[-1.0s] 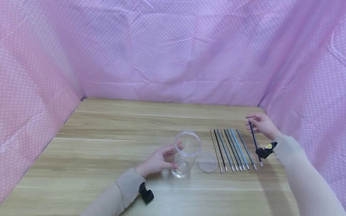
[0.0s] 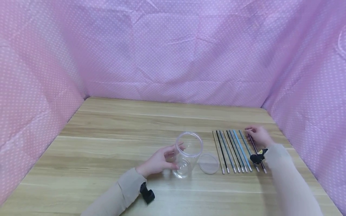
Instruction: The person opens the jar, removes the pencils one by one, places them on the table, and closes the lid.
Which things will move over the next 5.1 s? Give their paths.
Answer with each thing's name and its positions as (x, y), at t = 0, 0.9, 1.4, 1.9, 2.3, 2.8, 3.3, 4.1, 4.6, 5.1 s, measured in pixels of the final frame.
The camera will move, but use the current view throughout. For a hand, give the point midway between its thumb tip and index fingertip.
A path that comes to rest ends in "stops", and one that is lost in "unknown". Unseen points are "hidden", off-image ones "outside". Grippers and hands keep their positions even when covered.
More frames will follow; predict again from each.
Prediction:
right hand: (246, 131) (244, 132) (243, 132) (244, 131) (243, 122) (228, 125) (213, 136) (203, 159) (202, 167) (203, 167)

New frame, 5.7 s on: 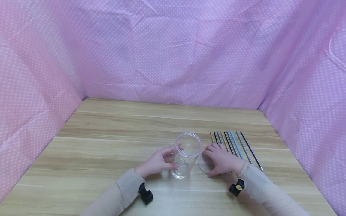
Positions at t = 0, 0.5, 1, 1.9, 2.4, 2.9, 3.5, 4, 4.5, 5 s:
translucent round jar lid: (207, 163) (209, 152) (214, 141) (195, 143) (190, 144) stops
right hand: (204, 167) (204, 153) (211, 142) (193, 145) (188, 146) (188, 147) (188, 149) (188, 148) (190, 143) (190, 144)

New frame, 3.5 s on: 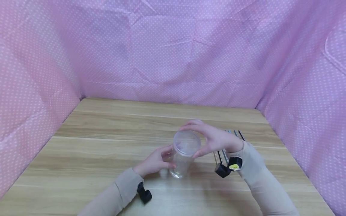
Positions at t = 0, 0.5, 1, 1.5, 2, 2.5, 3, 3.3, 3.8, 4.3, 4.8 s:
right hand: (184, 145) (184, 145) (187, 140) (187, 141) (187, 144) (187, 140) (187, 143) (187, 144) (188, 138) (186, 142) (187, 145)

